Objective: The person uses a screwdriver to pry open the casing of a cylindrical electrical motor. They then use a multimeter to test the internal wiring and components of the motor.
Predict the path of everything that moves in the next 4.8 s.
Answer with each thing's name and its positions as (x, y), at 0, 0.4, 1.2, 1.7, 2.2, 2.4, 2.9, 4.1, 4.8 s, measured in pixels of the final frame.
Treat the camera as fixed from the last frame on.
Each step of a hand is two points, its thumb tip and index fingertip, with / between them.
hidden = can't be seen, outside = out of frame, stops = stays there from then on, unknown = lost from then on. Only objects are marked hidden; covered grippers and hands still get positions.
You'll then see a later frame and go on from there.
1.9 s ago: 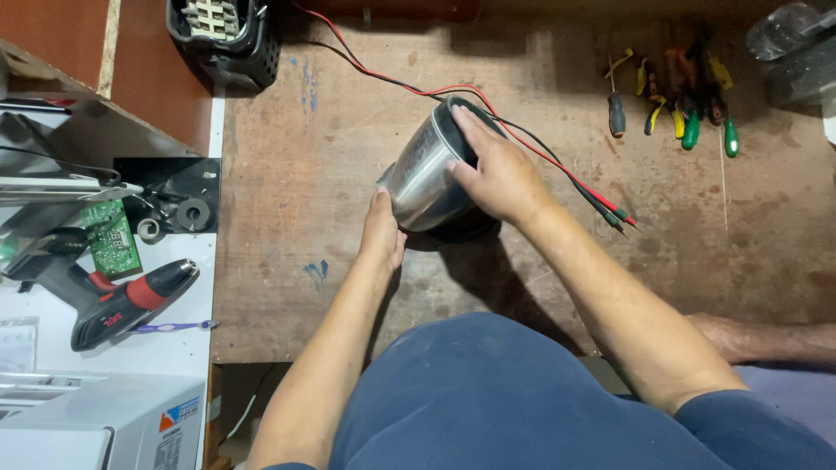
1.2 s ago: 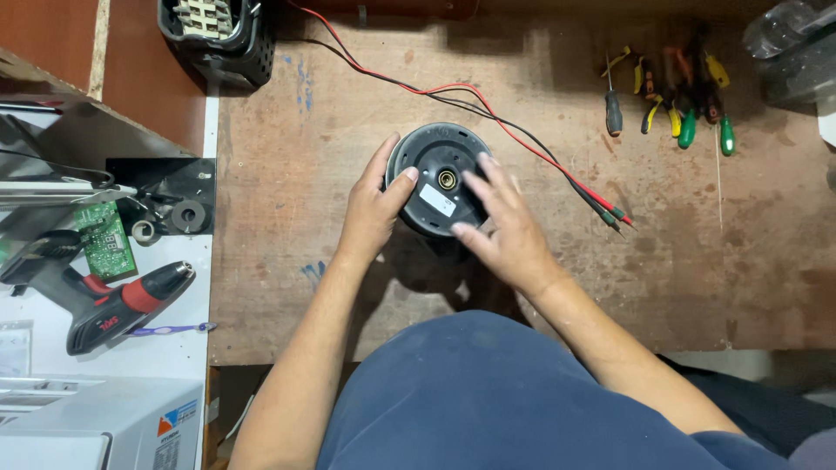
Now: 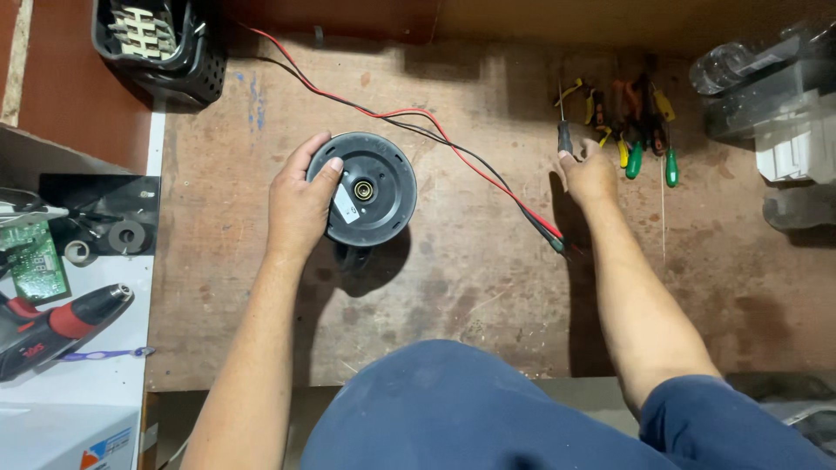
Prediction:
stainless steel electric kettle: (362, 196) (362, 194) (367, 191) (372, 192) (373, 191) (382, 188) (370, 198) stops
round black plastic kettle base cover: (362, 189) (363, 185) (368, 183) (374, 184) (372, 183) (382, 180) (370, 191) stops
gray and orange screwdriver: (563, 128) (537, 165) (554, 147) (487, 142) (507, 163) (554, 162) (541, 198) stops
left hand: (338, 161)/(326, 131) (323, 146)/(328, 124) (334, 145)/(337, 126) (340, 147)/(342, 127) (334, 146)/(340, 124) (345, 143)/(350, 121) (333, 158)/(334, 138) (331, 160)/(331, 142) (327, 154)/(330, 132)
right hand: (559, 152)/(580, 139) (542, 192)/(558, 179) (593, 147)/(597, 140) (529, 136)/(532, 116) (556, 145)/(532, 160) (591, 164)/(590, 165) (617, 198)/(625, 189) (636, 150)/(655, 149) (589, 244)/(573, 222)

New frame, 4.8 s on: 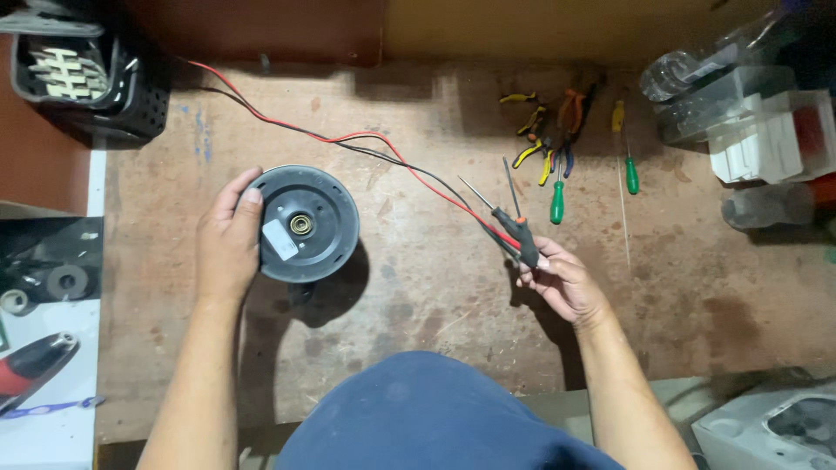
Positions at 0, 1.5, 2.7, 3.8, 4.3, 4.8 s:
stainless steel electric kettle: (303, 230) (277, 234) (268, 223) (278, 228) stops
round black plastic kettle base cover: (302, 223) (281, 225) (269, 214) (279, 221) stops
black and red screwdriver: (521, 228) (288, 210) (248, 202) (261, 183) (262, 200) (256, 202)
left hand: (254, 192)/(258, 169) (246, 194)/(252, 171) (224, 189)/(229, 163) (237, 198)/(239, 172) stops
right hand: (538, 262)/(523, 240) (296, 211)/(313, 200) (254, 216)/(266, 176) (251, 156)/(302, 148) (259, 177)/(306, 181) (269, 195)/(276, 171)

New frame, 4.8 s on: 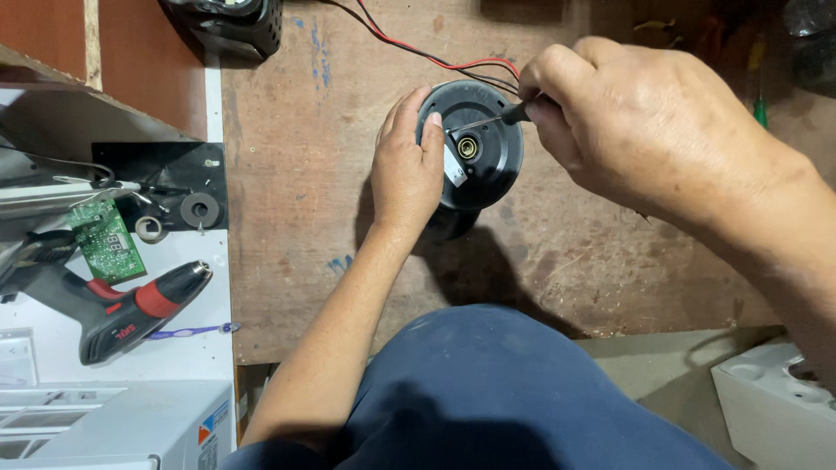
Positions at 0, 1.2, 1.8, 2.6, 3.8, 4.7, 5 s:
stainless steel electric kettle: (464, 155) (468, 156) (475, 155) (475, 156) (477, 155) (482, 150) (484, 160)
round black plastic kettle base cover: (468, 146) (472, 146) (479, 147) (478, 148) (478, 144) (482, 143) (507, 151)
black and red screwdriver: (513, 114) (520, 106) (537, 107) (535, 113) (567, 106) (553, 166) hidden
left hand: (432, 118)/(428, 89) (440, 119)/(434, 88) (468, 149)/(468, 118) (466, 146)/(463, 125) (460, 134)/(454, 125) (459, 113)/(444, 122) (437, 128)/(434, 138)
right hand: (536, 105)/(547, 77) (537, 84)/(570, 53) (585, 127)/(548, 76) (545, 116)/(583, 49) (586, 110)/(579, 85) (551, 170)/(555, 147) (499, 169)/(516, 97)

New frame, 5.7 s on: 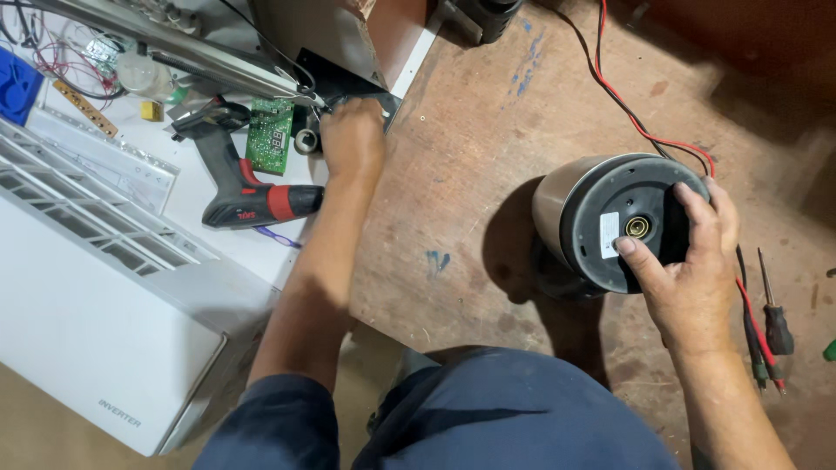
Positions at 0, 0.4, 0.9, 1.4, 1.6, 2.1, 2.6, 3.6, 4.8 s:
stainless steel electric kettle: (594, 219) (592, 219) (631, 229) (642, 234) (650, 238) (649, 243) (650, 242) (648, 241) (651, 248)
round black plastic kettle base cover: (636, 225) (629, 226) (638, 227) (646, 226) (656, 231) (658, 235) stops
black and red screwdriver: hidden hidden hidden (672, 306) (755, 299) (792, 329) (769, 322) (759, 325) (773, 321)
left hand: (371, 120)/(372, 123) (371, 124)/(373, 125) (657, 201)/(660, 147) (654, 184)/(661, 148) (666, 190)/(674, 154) (663, 190)/(678, 157) (666, 191)/(679, 158) (663, 191)/(674, 156) (655, 199)/(684, 169)
right hand: (623, 243)/(681, 189) (613, 243)/(673, 191) (638, 251)/(685, 192) (665, 328)/(683, 340) (771, 330)/(782, 317) (826, 358)/outside (802, 348)/(829, 325) (750, 379)/(758, 313) (785, 333)/outside

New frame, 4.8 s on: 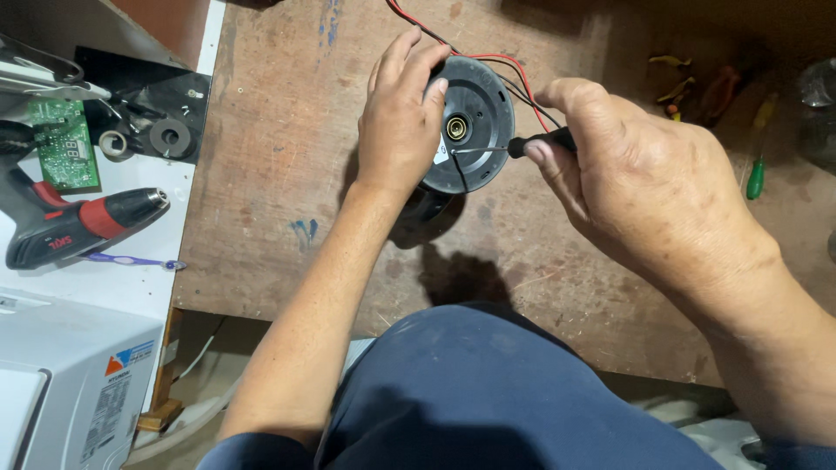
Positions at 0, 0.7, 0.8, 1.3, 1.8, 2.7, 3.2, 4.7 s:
stainless steel electric kettle: (453, 137) (441, 128) (438, 129) (437, 127) (436, 126) (434, 118) (420, 130) (441, 127)
round black plastic kettle base cover: (456, 127) (442, 119) (440, 119) (439, 119) (438, 117) (447, 112) (429, 127) (443, 120)
black and red screwdriver: (522, 146) (524, 143) (518, 143) (506, 151) (530, 135) (504, 94) (462, 86) (524, 189)
left hand: (437, 89)/(446, 51) (437, 163)/(430, 149) (433, 154)/(427, 153) (441, 159)/(431, 151) (430, 143)/(424, 140) (353, 174)/(340, 174) (190, 99)/(193, 100) (399, 112)/(390, 59)
right hand: (536, 154)/(554, 93) (529, 153)/(539, 103) (550, 157)/(527, 106) (553, 157)/(489, 130) (558, 120)/(523, 121) (481, 119)/(503, 111) (466, 130)/(490, 112) (518, 196)/(536, 171)

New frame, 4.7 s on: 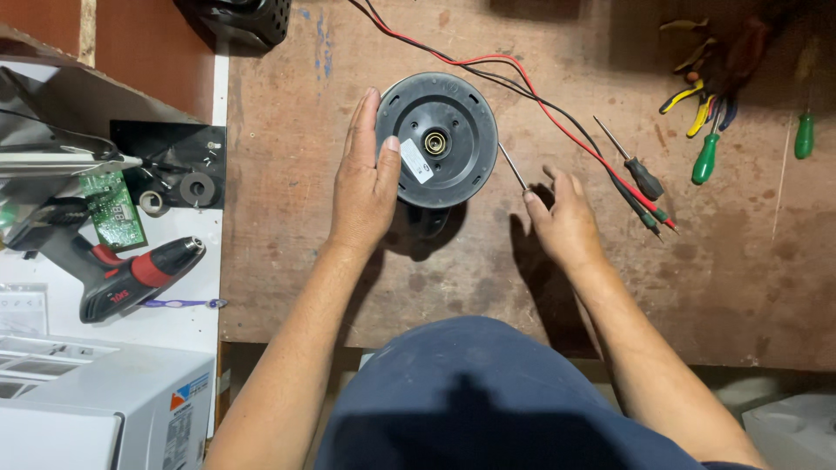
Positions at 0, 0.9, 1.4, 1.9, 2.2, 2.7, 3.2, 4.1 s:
stainless steel electric kettle: (434, 148) (417, 173) (419, 179) (420, 178) (415, 169) (398, 163) (402, 164) (406, 168)
round black plastic kettle base cover: (435, 141) (473, 191) (479, 198) (485, 186) (480, 167) (472, 147) (500, 160) (542, 202)
black and red screwdriver: (529, 193) (511, 210) stops
left hand: (391, 140)/(375, 92) (454, 242)/(431, 170) (379, 187)/(325, 170) (382, 212)/(365, 209) (388, 214)/(376, 211) (377, 213)/(369, 213) (381, 215)/(367, 213) (386, 232)/(380, 230)
right hand: (529, 197)/(545, 167) (478, 174)/(479, 146) (470, 224)/(502, 137) (479, 198)/(502, 132) (474, 182)/(494, 106) (473, 165)/(491, 93) (529, 151)/(545, 110) (589, 224)/(616, 160)

